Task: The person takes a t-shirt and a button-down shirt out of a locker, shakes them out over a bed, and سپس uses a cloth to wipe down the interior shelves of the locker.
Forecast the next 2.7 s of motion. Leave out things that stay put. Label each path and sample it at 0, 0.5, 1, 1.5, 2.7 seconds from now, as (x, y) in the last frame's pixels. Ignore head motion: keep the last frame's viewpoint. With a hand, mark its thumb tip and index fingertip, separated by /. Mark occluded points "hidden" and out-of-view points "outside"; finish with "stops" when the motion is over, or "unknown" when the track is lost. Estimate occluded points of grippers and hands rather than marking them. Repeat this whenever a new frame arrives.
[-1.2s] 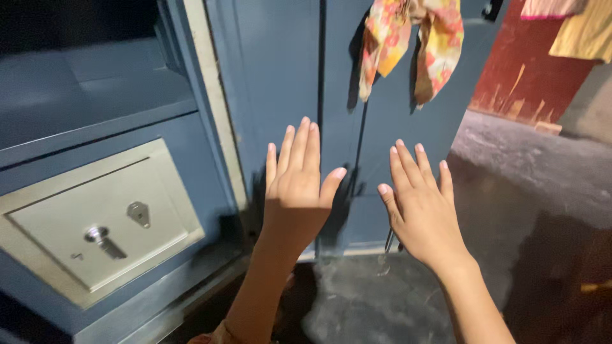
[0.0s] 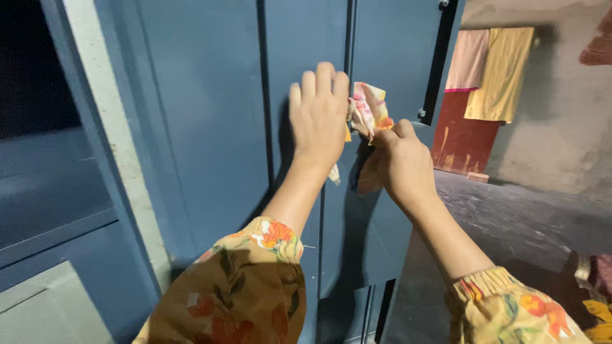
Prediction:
floral cloth: (367, 119) (377, 118) (370, 121) (375, 173) outside
left hand: (342, 99)/(340, 88) (355, 138)/(359, 101) (349, 83)/(346, 50) (366, 152)/(357, 111) (42, 334)/(36, 313)
right hand: (382, 149)/(377, 139) (372, 139)/(394, 94) (376, 157)/(370, 127) (368, 204)/(365, 192) (49, 289)/(31, 271)

